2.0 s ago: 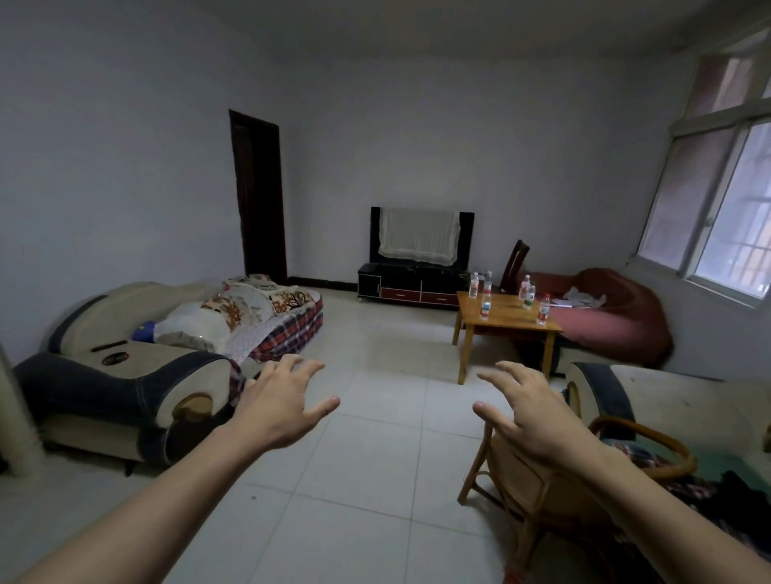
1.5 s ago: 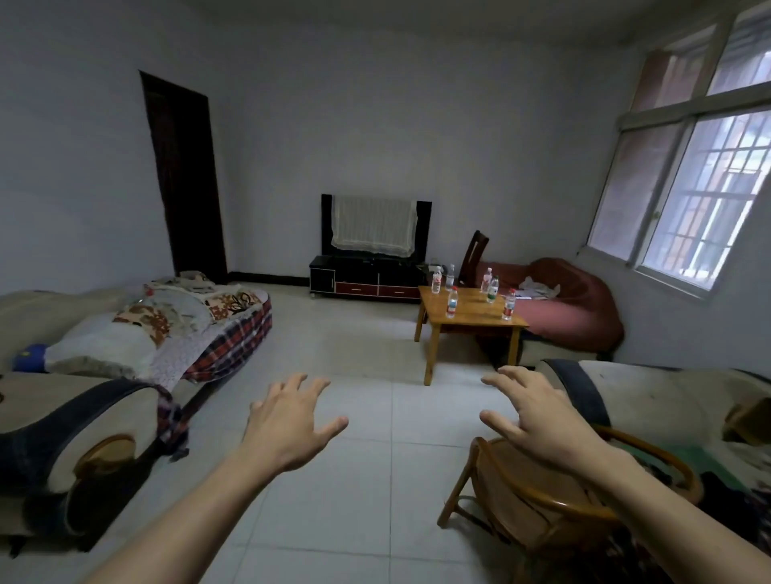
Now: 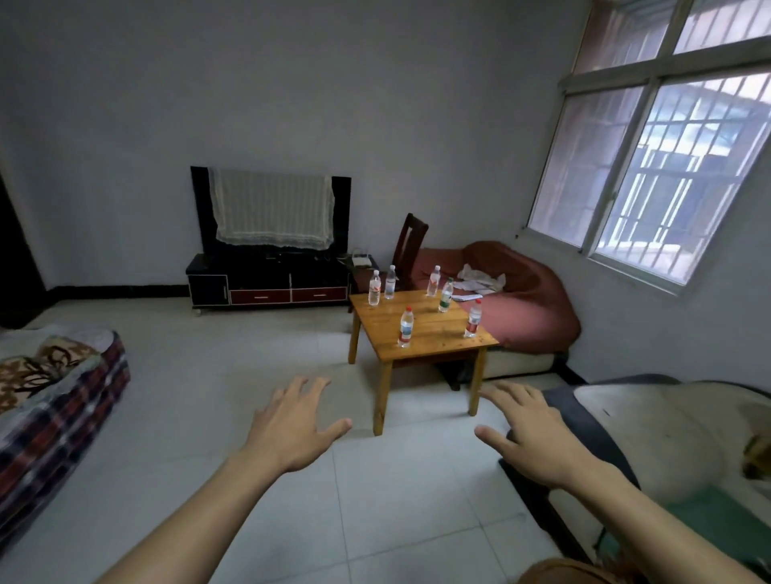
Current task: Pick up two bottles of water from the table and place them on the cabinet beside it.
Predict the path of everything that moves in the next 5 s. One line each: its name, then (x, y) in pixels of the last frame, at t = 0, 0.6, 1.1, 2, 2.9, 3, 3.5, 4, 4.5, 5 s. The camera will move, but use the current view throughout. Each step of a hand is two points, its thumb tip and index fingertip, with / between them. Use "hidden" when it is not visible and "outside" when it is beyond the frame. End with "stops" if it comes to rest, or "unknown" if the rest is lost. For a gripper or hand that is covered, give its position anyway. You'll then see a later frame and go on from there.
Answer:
left hand: (351, 416)/(327, 375) (395, 303)/(382, 283) (411, 269)/(404, 258) (464, 253)/(458, 244) (461, 258)/(454, 254) (456, 259)/(447, 256) (436, 269)/(423, 268) (423, 289)/(410, 289) (419, 307)/(409, 307) (417, 318)/(405, 315)
right hand: (478, 424)/(479, 386) (455, 312)/(461, 299) (459, 271)/(468, 261) (499, 254)/(505, 249) (480, 253)/(482, 249) (475, 255)/(475, 252) (461, 260)/(456, 256) (447, 279)/(443, 278) (445, 296)/(441, 297) (441, 303)/(439, 308)

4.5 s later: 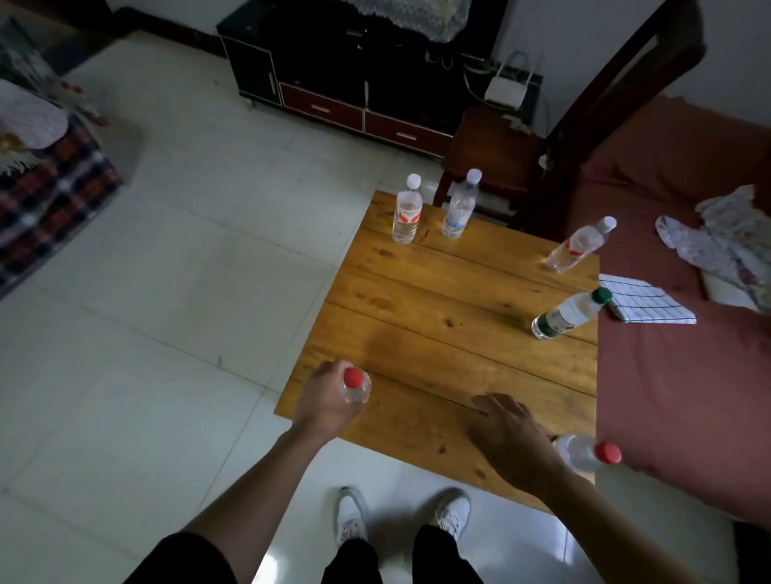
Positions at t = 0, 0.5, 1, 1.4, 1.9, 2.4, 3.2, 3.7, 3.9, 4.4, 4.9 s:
red-capped water bottle with red label: (354, 385) (355, 388) (384, 400) (460, 415) (500, 429) (498, 431) (493, 431) (508, 414) (522, 400) (619, 302) (633, 233)
red-capped water bottle with red label: (582, 453) (582, 453) (582, 453) (582, 453) (582, 453) (582, 453) (574, 451) (592, 446) (619, 431) outside outside
left hand: (375, 395)/(357, 369) (370, 401)/(354, 369) (397, 419)/(389, 381) (478, 441)/(482, 398) (524, 454)/(533, 416) (521, 455)/(528, 413) (523, 456)/(515, 416) (548, 441)/(534, 402) (565, 436)/(554, 390) (722, 375)/(699, 290) (756, 313)/(729, 186)
right hand: (465, 427)/(472, 396) (438, 432)/(450, 408) (476, 449)/(487, 424) (552, 494)/(560, 472) (601, 509)/(609, 492) (583, 497)/(601, 471) (559, 459)/(590, 444) (582, 451)/(607, 436) (611, 436)/(637, 417) outside outside

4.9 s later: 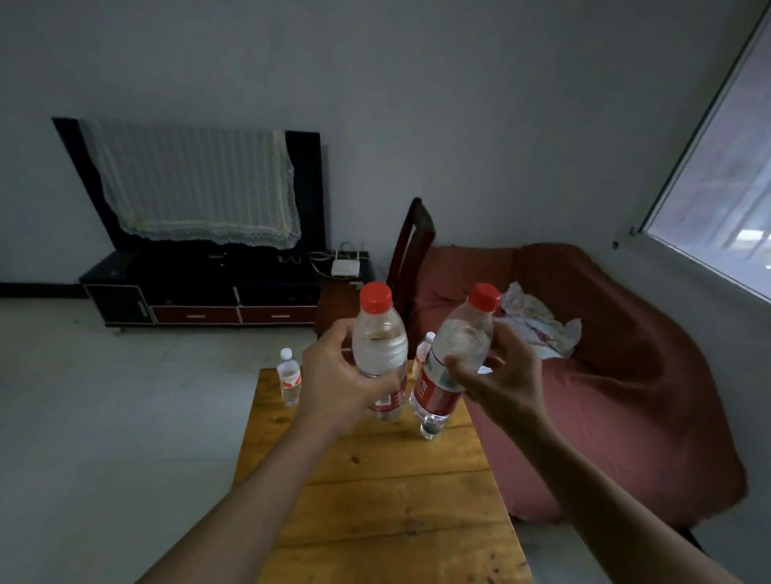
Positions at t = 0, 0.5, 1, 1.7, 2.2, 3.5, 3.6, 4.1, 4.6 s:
red-capped water bottle with red label: (379, 352) (317, 334) (259, 388) hidden hidden hidden hidden hidden hidden
red-capped water bottle with red label: (454, 354) (404, 318) (343, 354) outside hidden hidden hidden hidden hidden
left hand: (405, 372)/(374, 330) (348, 347)/(309, 310) (296, 398)/(245, 373) unknown
right hand: (443, 361)/(464, 331) (399, 323)/(414, 293) (339, 366)/(347, 330) unknown

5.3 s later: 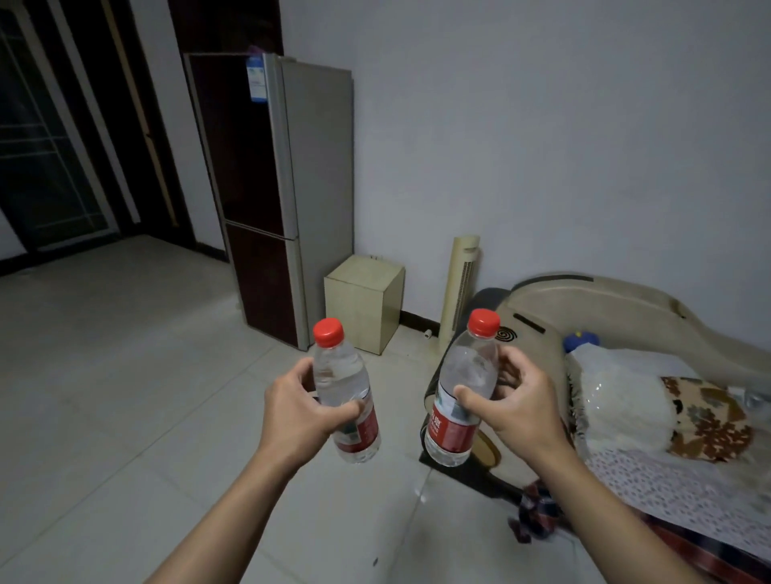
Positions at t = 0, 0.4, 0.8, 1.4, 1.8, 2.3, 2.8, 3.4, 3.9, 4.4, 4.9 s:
red-capped water bottle with red label: (345, 391) (370, 283) (364, 253) (347, 215) (347, 191) (355, 190) (356, 181) (362, 192) (355, 218) (356, 235) (356, 243)
red-capped water bottle with red label: (463, 388) (450, 274) (420, 249) (390, 210) (386, 194) (388, 184) (386, 178) (391, 190) (382, 213) (379, 227) (380, 237)
left hand: (361, 408)/(343, 365) (381, 297)/(366, 271) (373, 262)/(361, 243) (353, 221)/(345, 210) (355, 197)/(347, 189) (360, 194)/(355, 187) (361, 185)/(356, 179) (369, 195)/(361, 190) (360, 220)/(352, 215) (361, 239)/(354, 230) (360, 245)/(354, 240)
right hand: (457, 396)/(475, 358) (443, 279)/(456, 262) (415, 255)/(427, 238) (388, 214)/(398, 203) (381, 198)/(391, 190) (385, 187)/(393, 181) (384, 181)/(391, 174) (388, 193)/(392, 187) (380, 215)/(384, 207) (376, 227)/(381, 222) (377, 238)/(381, 230)

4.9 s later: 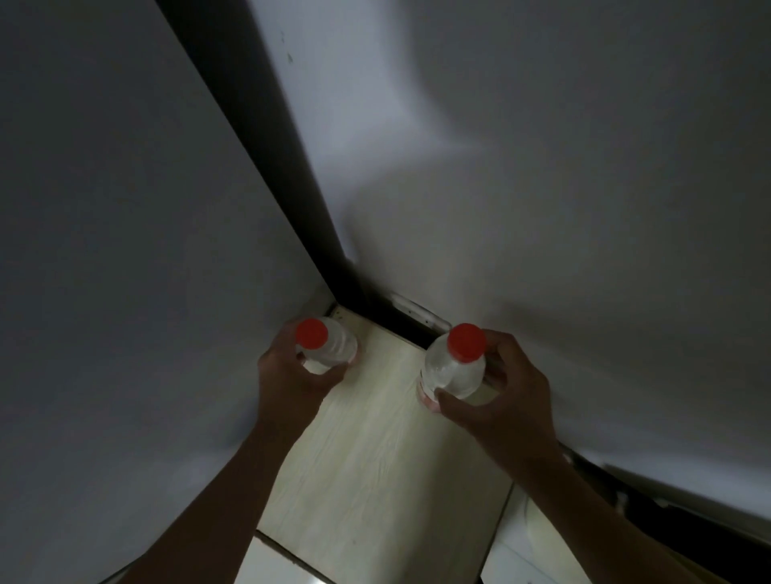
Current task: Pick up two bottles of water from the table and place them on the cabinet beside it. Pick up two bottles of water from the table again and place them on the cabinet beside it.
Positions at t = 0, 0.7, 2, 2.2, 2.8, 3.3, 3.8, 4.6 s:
red-capped water bottle with red label: (328, 343) (330, 349) (315, 369) (315, 369) (315, 369) hidden hidden hidden
red-capped water bottle with red label: (451, 367) (418, 365) (428, 415) (428, 415) (428, 415) (428, 415) hidden hidden
left hand: (350, 366)/(317, 324) (345, 374)/(318, 328) (330, 305)/(241, 174) unknown
right hand: (434, 400)/(464, 343) (409, 395)/(423, 347) unknown

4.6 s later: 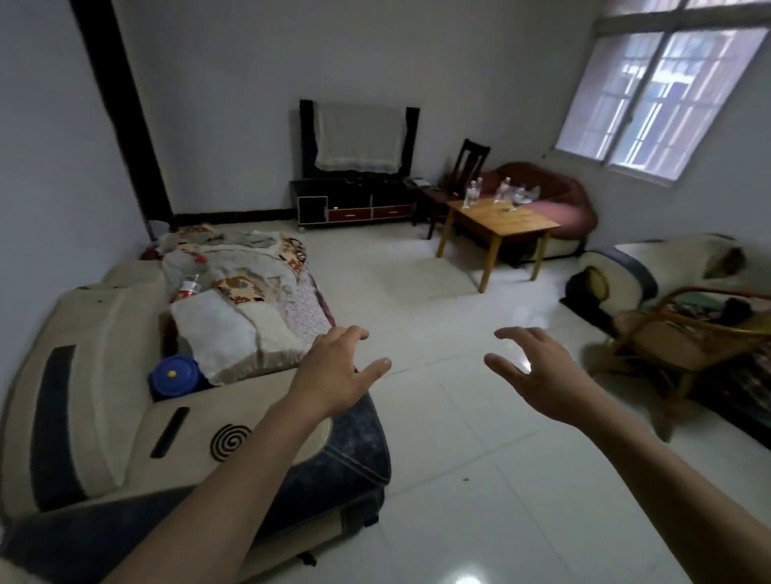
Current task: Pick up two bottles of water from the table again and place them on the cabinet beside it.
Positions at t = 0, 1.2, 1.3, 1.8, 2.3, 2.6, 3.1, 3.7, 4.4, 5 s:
left hand: (388, 357)/(367, 331) (574, 302)/(553, 286) (560, 289)/(540, 274) (543, 261)/(530, 252) (560, 224)/(547, 217) (550, 217)/(537, 212) (536, 195)/(527, 192) (528, 183)/(518, 182) (488, 164)/(481, 163) (465, 158)/(459, 158)
right hand: (487, 358)/(494, 334) (667, 322)/(674, 309) (653, 303)/(661, 290) (608, 269)/(615, 264) (613, 231)/(618, 229) (597, 218)/(602, 216) (574, 195)/(580, 194) (561, 181)/(563, 181) (511, 161)/(513, 161) (481, 157)/(483, 158)

